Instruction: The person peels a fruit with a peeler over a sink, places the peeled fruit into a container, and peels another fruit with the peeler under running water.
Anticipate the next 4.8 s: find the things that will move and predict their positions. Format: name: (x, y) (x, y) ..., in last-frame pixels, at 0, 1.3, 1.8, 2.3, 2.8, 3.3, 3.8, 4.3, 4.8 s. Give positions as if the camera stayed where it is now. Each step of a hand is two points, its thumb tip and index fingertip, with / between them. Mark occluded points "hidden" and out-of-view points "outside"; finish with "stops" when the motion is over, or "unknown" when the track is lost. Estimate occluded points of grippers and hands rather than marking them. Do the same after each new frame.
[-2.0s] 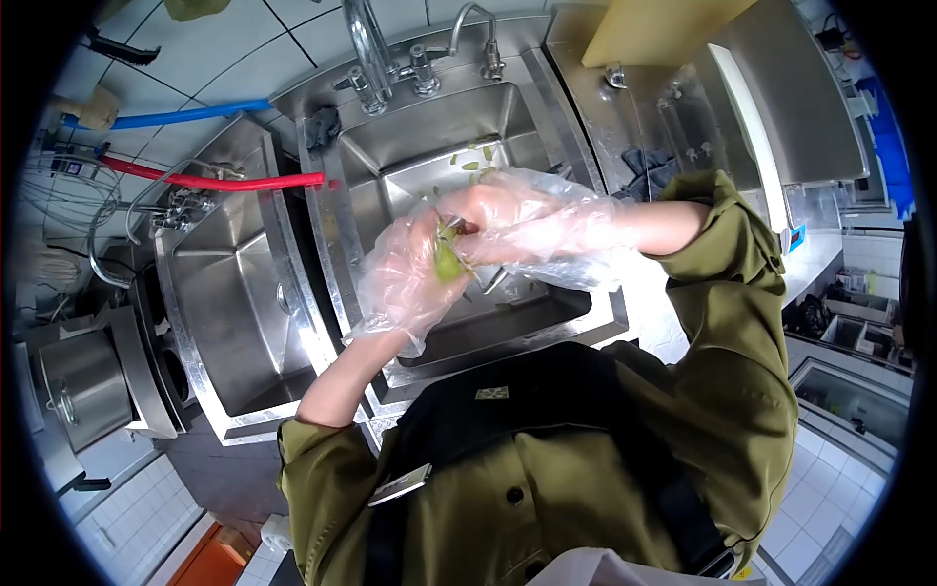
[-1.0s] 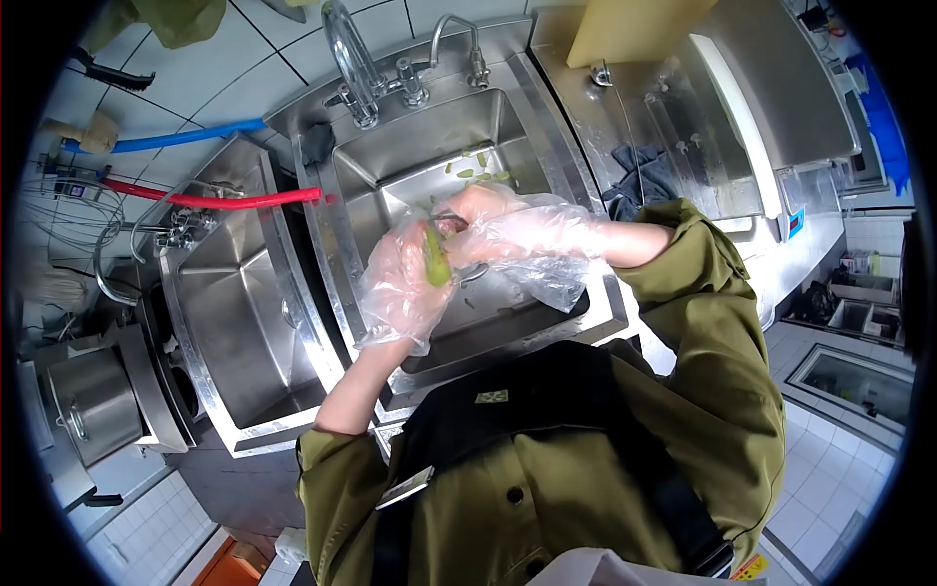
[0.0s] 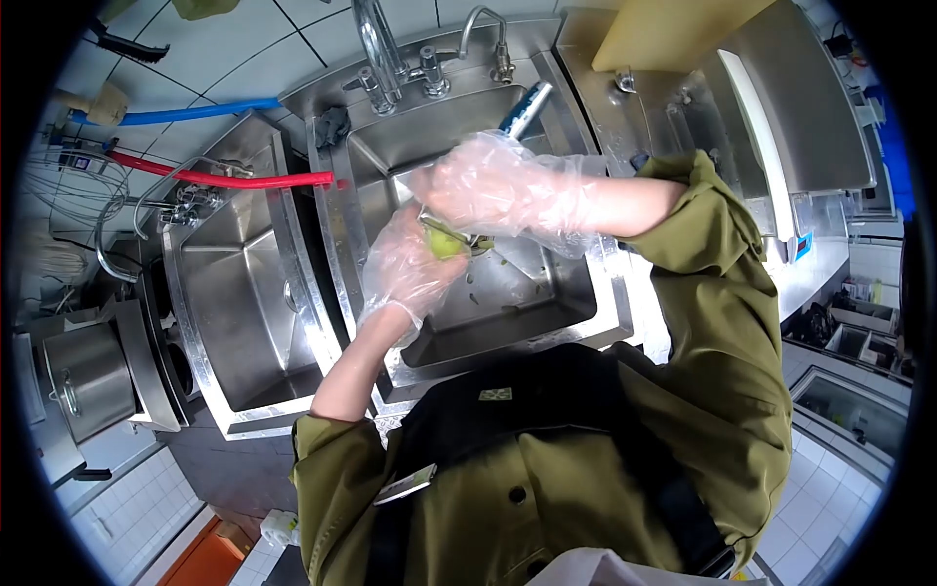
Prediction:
peeled green kiwi: (445, 240) (419, 239) (457, 201) (458, 212) (457, 211) (459, 212) (447, 209) (457, 214) (449, 217)
metal peeler with blue handle: (490, 168) (469, 173) (493, 224) (494, 231) (493, 230) (491, 221) (495, 226) (493, 224) (483, 213)
left hand: (461, 255)/(429, 210) (406, 221)/(411, 217) (437, 179)/(459, 178) (438, 190)/(460, 198) (440, 189)/(465, 194) (440, 192)/(466, 193) (428, 190)/(447, 193) (443, 191)/(466, 196) (427, 192)/(454, 200)
right hand: (444, 201)/(443, 182) (464, 167)/(462, 163) (467, 197)/(470, 192) (472, 207)/(467, 210) (472, 207)/(465, 201) (472, 202)/(464, 200) (473, 199)/(462, 202) (468, 194)/(461, 195) (468, 214)/(465, 213)

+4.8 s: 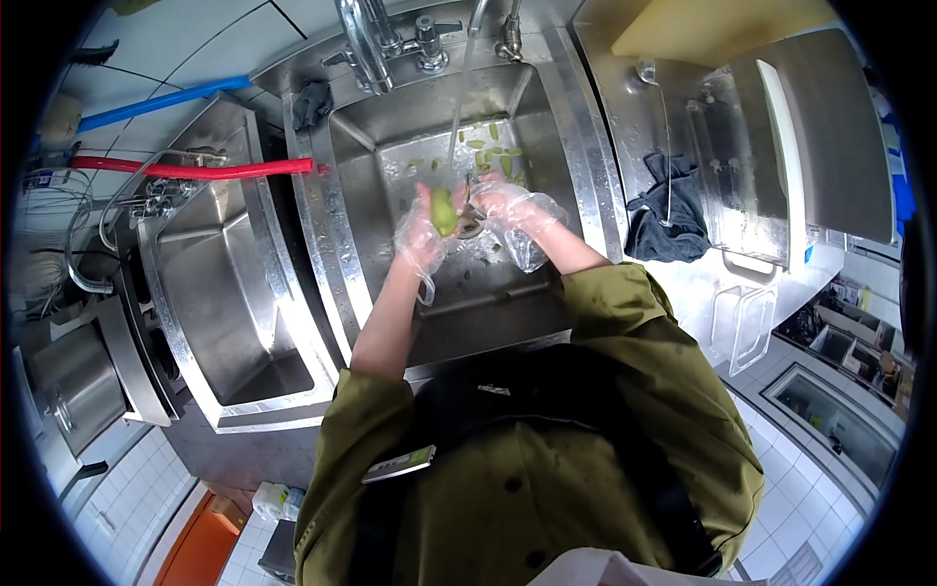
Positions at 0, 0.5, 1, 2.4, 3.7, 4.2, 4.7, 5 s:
peeled green kiwi: (442, 211) (438, 217) (404, 222) (751, 327) stops
brown-skinned kiwi: (463, 217) (463, 217) (463, 217) hidden hidden (447, 215) (456, 255) (435, 306)
metal peeler with blue handle: (480, 208) (474, 219) (480, 208) hidden (520, 265) (506, 227) (524, 237) (544, 186)
left hand: (419, 184)/(449, 191) (415, 190)/(443, 192) (380, 205)/(417, 199) (777, 341)/(776, 332) (479, 221)/(475, 201) (435, 195)/(444, 198) (429, 222)/(458, 223) (408, 271)/(430, 260)
right hand: (464, 208)/(460, 207) (448, 209)/(448, 201) (455, 177)/(457, 179) (540, 275)/(538, 255) (528, 242)/(513, 250) (496, 220)/(499, 207) (483, 248)/(492, 239) (511, 201)/(521, 202)

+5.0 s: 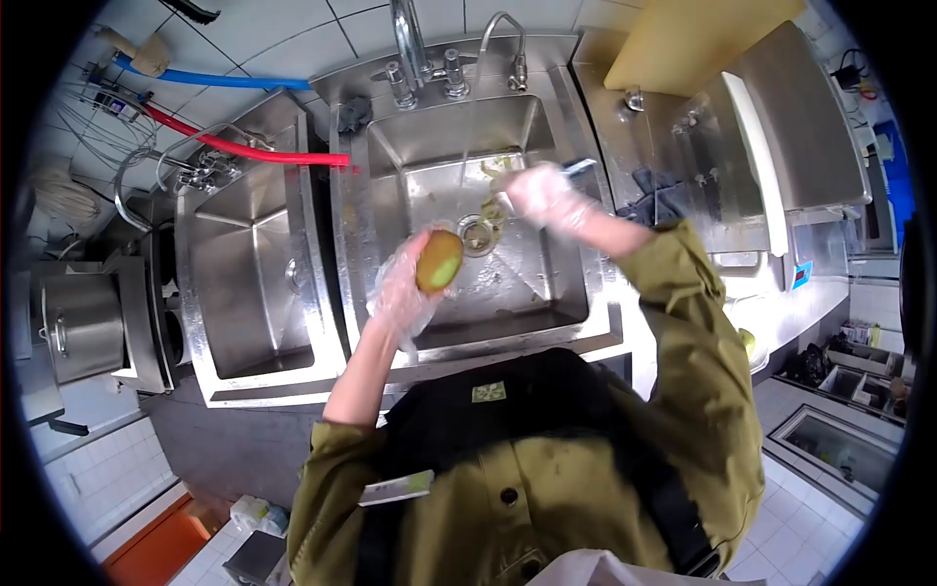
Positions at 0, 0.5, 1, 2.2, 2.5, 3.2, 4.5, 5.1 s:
brown-skinned kiwi: (438, 261) (435, 264) (427, 247) (430, 233) (432, 233) (415, 233) (408, 236) (419, 250)
metal peeler with blue handle: (539, 185) (484, 220) (499, 212) (496, 213) (507, 205) (523, 180) (504, 217) (513, 225)
left hand: (419, 228)/(438, 228) (411, 216)/(428, 226) (401, 230)/(429, 232) (398, 227)/(412, 215) (407, 231)/(407, 209) (387, 229)/(396, 212) (392, 260)/(392, 210) (408, 280)/(403, 221)
right hand: (511, 196)/(520, 199) (455, 227)/(462, 224) (472, 217)/(469, 210) (465, 211)/(457, 195) (471, 205)/(479, 200) (493, 168)/(480, 174) (491, 216)/(501, 212) (501, 212)/(499, 206)

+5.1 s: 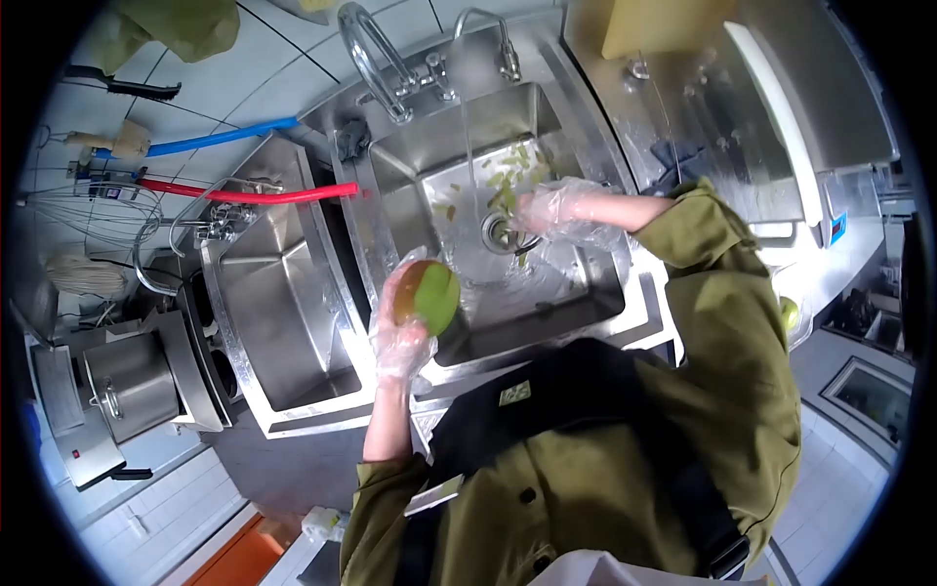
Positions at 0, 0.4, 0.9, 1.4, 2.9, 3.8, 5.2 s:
brown-skinned kiwi: (427, 297) (429, 300) (446, 268) (456, 275) (458, 270) (467, 278) (421, 254)
metal peeler with blue handle: (533, 229) (523, 215) (517, 223) (524, 217) (514, 254) (548, 203) (576, 189)
left hand: (424, 327)/(413, 256) (416, 321)/(414, 254) (431, 263)/(436, 242) (432, 271)/(441, 242) (418, 255)/(452, 247) (492, 293)/(465, 242) (395, 266)/(392, 228)
right hand: (518, 217)/(515, 210) (507, 218)/(505, 215) (473, 239)/(484, 226) (487, 229)/(487, 215) (489, 248)/(478, 231) (503, 210)/(504, 197) (529, 202)/(531, 204)

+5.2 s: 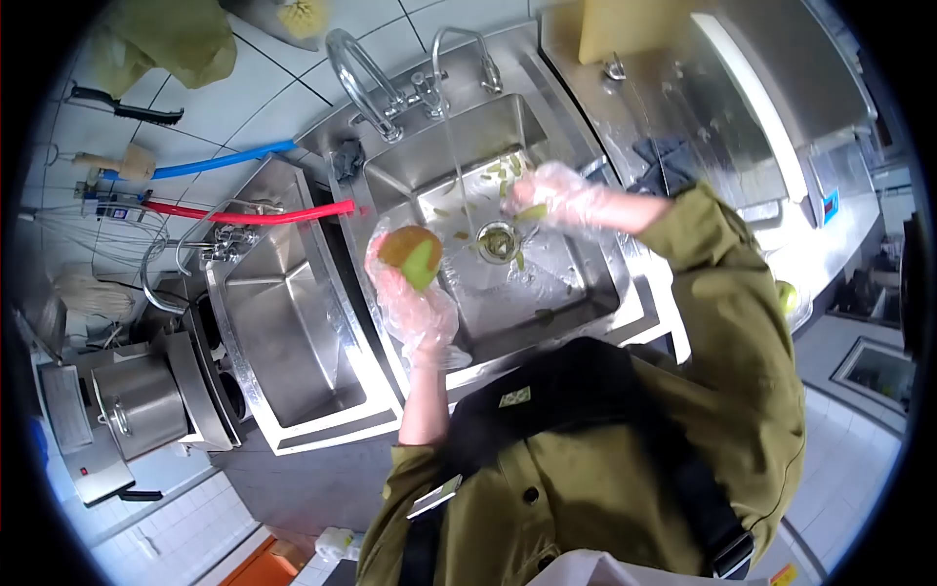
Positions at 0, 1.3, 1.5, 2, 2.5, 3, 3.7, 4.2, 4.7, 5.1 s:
brown-skinned kiwi: (411, 256) (421, 257) (423, 265) (472, 263) (432, 263) (429, 277) (446, 271) (426, 268) (431, 261) (424, 260)
metal peeler with blue handle: (556, 188) (512, 212) (520, 204) (523, 214) (524, 236) (537, 172) (528, 215) (511, 238) (522, 209) (516, 215)
left hand: (387, 267)/(384, 234) (372, 258)/(404, 237) (373, 271)/(411, 244) (431, 253)/(445, 228) (392, 261)/(410, 235) (419, 277)/(403, 251) (434, 270)/(410, 246) (418, 271)/(391, 255) (422, 261)/(393, 248) (423, 261)/(389, 252)
right hand: (512, 204)/(514, 206) (463, 218)/(468, 208) (494, 205)/(488, 199) (480, 234)/(464, 223) (519, 246)/(503, 234) (488, 207)/(496, 192) (468, 238)/(488, 214) (488, 246)/(483, 235) (467, 223)/(483, 206) (470, 218)/(478, 203)

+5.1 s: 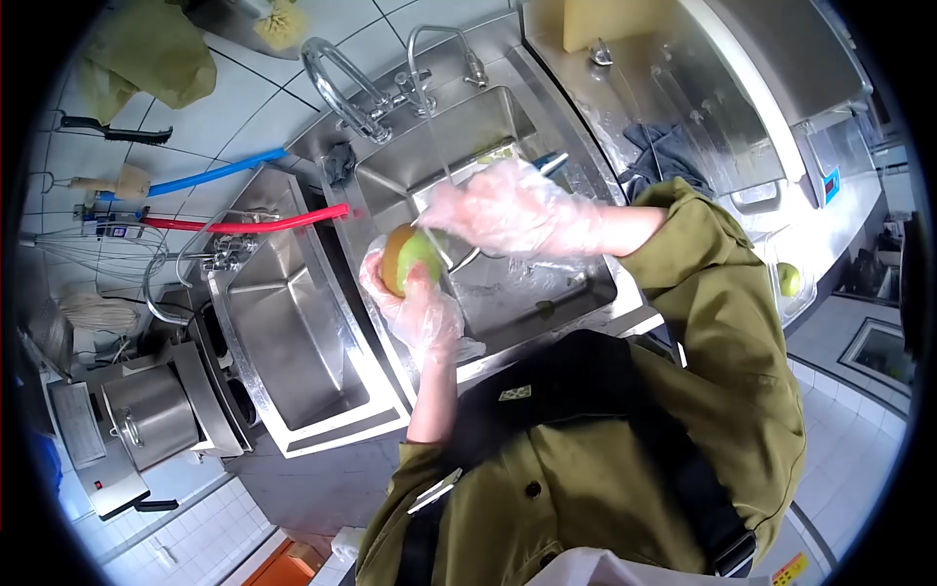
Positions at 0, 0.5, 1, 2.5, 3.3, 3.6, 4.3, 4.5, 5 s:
brown-skinned kiwi: (410, 261) (422, 276) (439, 248) (446, 268) (446, 269) (417, 303) (402, 293) (409, 259) (419, 273)
metal peeler with blue handle: (498, 211) (502, 191) (494, 238) (511, 213) (514, 214) (535, 168) (537, 187) (487, 184) (450, 216)
left hand: (409, 261)/(376, 254) (420, 290)/(391, 260) (428, 263)/(398, 233) (443, 277)/(421, 244) (454, 277)/(423, 229) (445, 344)/(377, 255) (419, 326)/(373, 256) (431, 268)/(387, 235) (442, 287)/(405, 242)
right hand: (451, 216)/(459, 201) (463, 222)/(468, 205) (464, 212)/(455, 226) (494, 203)/(502, 199) (489, 224)/(464, 217) (484, 204)/(477, 189) (497, 200)/(502, 196) (469, 173)/(466, 189) (422, 237)/(418, 237)

